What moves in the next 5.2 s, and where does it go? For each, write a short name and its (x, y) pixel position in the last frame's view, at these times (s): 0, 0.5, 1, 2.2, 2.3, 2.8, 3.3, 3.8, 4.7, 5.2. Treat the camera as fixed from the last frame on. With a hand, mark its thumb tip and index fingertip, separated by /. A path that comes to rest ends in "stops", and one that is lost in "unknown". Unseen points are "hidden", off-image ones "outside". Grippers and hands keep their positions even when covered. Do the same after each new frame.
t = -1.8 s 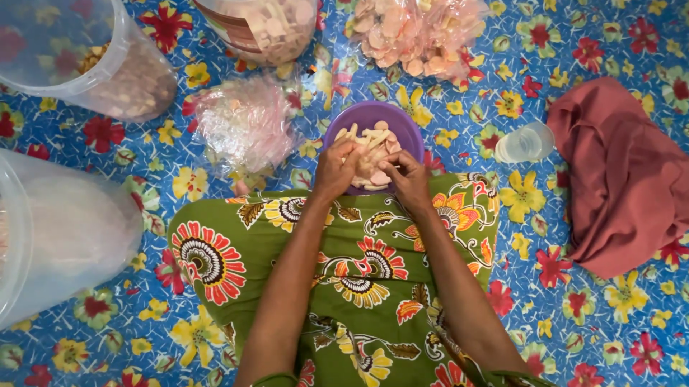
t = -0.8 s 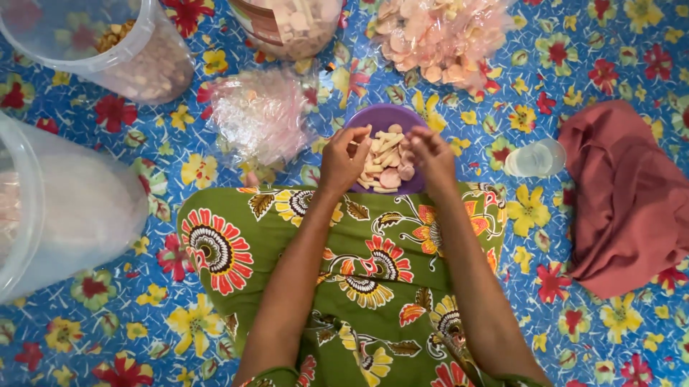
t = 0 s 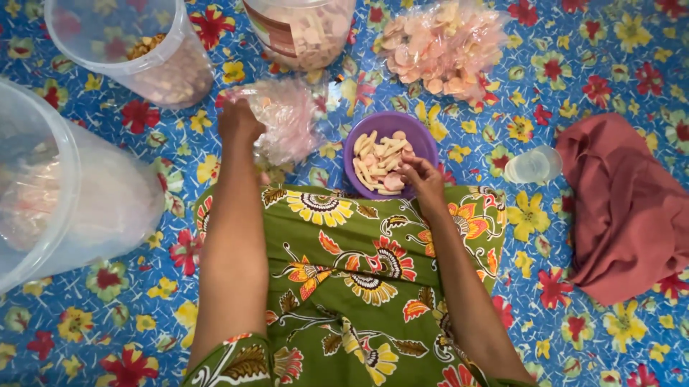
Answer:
small clear plastic snack bag: hidden hidden hidden (388, 151) (387, 152) (387, 155) (390, 148) (392, 149) (392, 162) (394, 163)
left hand: (264, 130)/(246, 108) (282, 105)/(280, 90) (315, 101)/(313, 89) (374, 152)/(367, 133) (378, 150)/(371, 132) (373, 149)/(372, 147) (370, 138)/(370, 132) (374, 144)/(373, 134) (388, 174)/(389, 169) (384, 168)/(379, 166)
right hand: (404, 170)/(404, 160) (402, 170)/(403, 160) (401, 166)/(401, 156) (404, 168)/(404, 162) (402, 167)/(401, 163) (406, 163)/(402, 160) (410, 157)/(408, 158) (406, 161)/(406, 159) (384, 179)/(387, 177) (398, 167)/(404, 166)

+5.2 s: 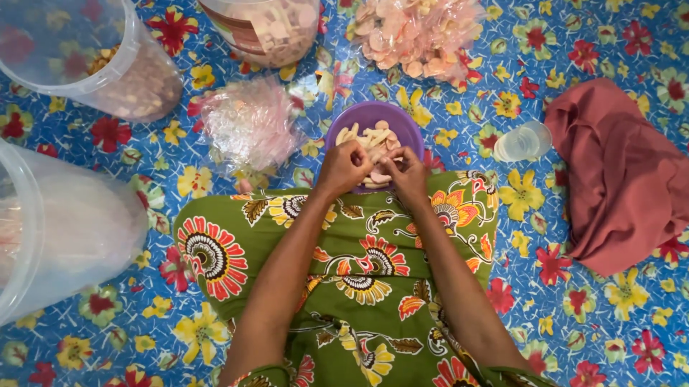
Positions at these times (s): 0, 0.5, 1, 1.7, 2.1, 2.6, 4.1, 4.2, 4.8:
small clear plastic snack bag: (378, 157) (374, 148) (378, 146) (366, 139) (368, 142) (378, 145) (372, 154) stops
left hand: (368, 163)/(363, 162) (367, 150)/(364, 144) (369, 154)/(372, 134) (360, 145)/(355, 128) (361, 151)/(358, 134) (363, 154)/(361, 138) (374, 169)/(377, 139) (375, 173)/(379, 143) (362, 152)/(354, 119)
right hand: (382, 161)/(388, 160) (384, 161)/(376, 155) (389, 161)/(385, 159) (391, 164)/(387, 154) (382, 178)/(382, 163) (393, 150)/(399, 146) (381, 159)/(384, 147) (382, 156)/(385, 147) (389, 156)/(393, 152)

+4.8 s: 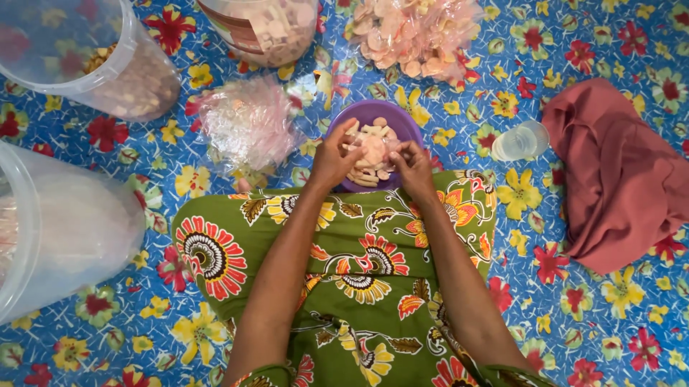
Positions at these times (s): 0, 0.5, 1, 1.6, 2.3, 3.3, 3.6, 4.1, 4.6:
small clear plastic snack bag: (374, 151) (369, 159) (371, 154) (368, 158) (358, 160) hidden hidden hidden hidden
left hand: (362, 152)/(354, 119) (364, 154)/(366, 131) (374, 150)/(375, 147) (369, 148)/(368, 148) (335, 122)/(341, 116) (342, 130)/(346, 121) (294, 111)/(295, 105) (258, 122)/(247, 110) (251, 105)/(246, 103)
right hand: (389, 156)/(393, 152) (379, 161)/(378, 158) (377, 157)/(380, 143) (375, 160)/(376, 158) (371, 166)/(374, 163) (389, 141)/(386, 133) (388, 156)/(386, 147) stops

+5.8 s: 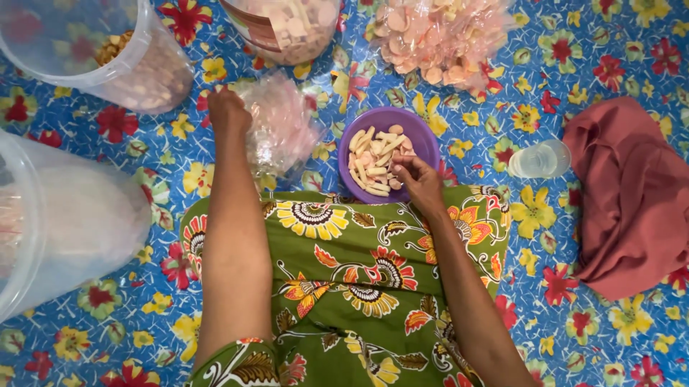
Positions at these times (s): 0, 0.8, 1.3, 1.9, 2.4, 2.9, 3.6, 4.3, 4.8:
small clear plastic snack bag: hidden hidden hidden hidden (342, 139) (371, 160) (388, 153) (388, 159) (391, 164)
left hand: (245, 108)/(237, 99) (275, 136)/(275, 115) (293, 135)/(276, 114) (230, 88)/(227, 86) (334, 120)/(336, 108) (358, 142)/(361, 135) (305, 133)/(291, 109) (395, 170)/(392, 163) (382, 167)/(379, 165)
right hand: (395, 167)/(395, 156) (393, 170)/(392, 159) (390, 171)/(389, 160) (393, 170)/(391, 159) (399, 166)/(393, 155) (388, 171)/(390, 170) (401, 162)/(399, 159) (386, 175)/(386, 175) (396, 170)/(403, 168)

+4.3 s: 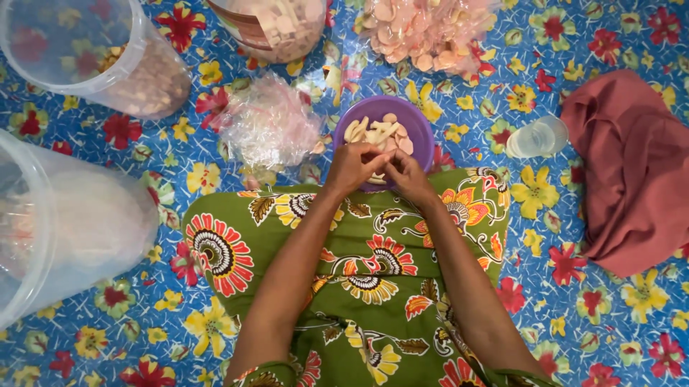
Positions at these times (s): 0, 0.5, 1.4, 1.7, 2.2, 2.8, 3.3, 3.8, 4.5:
small clear plastic snack bag: (381, 147) (385, 152) (375, 145) (382, 147) (364, 128) (369, 136) (378, 148) stops
left hand: (389, 158)/(386, 151) (376, 156)/(373, 154) (383, 164)/(379, 135) (377, 155)/(375, 139) (361, 134)/(357, 120) (364, 143)/(361, 128) (364, 151)/(367, 139) (366, 153)/(368, 138) (376, 161)/(379, 135)
right hand: (380, 163)/(381, 164) (390, 158)/(397, 156) (389, 165)/(385, 158) (391, 156)/(388, 147) (395, 150)/(391, 136) (390, 156)/(391, 152) (391, 152)/(390, 145) stops

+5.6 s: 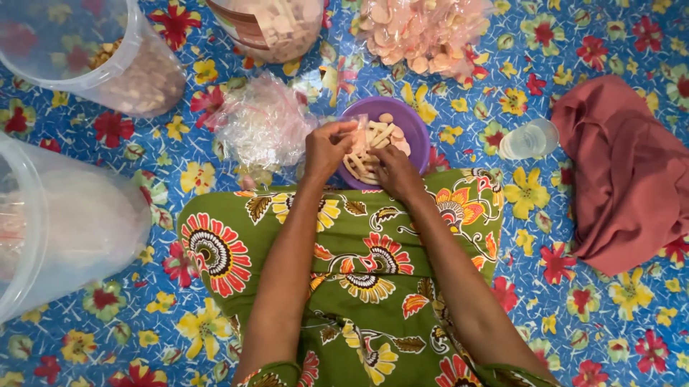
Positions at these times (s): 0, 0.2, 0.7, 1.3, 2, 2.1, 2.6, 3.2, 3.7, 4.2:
small clear plastic snack bag: (358, 134) (358, 136) (361, 136) (378, 143) (379, 144) (379, 144) (379, 143) (370, 156) (372, 155) (370, 161)
left hand: (354, 138)/(356, 121) (354, 140)/(356, 123) (356, 139)/(360, 123) (364, 146)/(370, 130) (367, 150)/(373, 132) (370, 151)/(374, 131) (374, 156)/(379, 127) (369, 152)/(370, 135) (378, 151)/(377, 138) (377, 151)/(374, 147)
right hand: (374, 169)/(368, 157) (380, 166)/(372, 160) (392, 143)/(395, 131) (397, 147)/(394, 139) (392, 149)/(392, 141) (390, 150)/(390, 142) (385, 153)/(392, 139) (381, 154)/(379, 141) (379, 152)/(379, 145) (377, 161)/(379, 158)

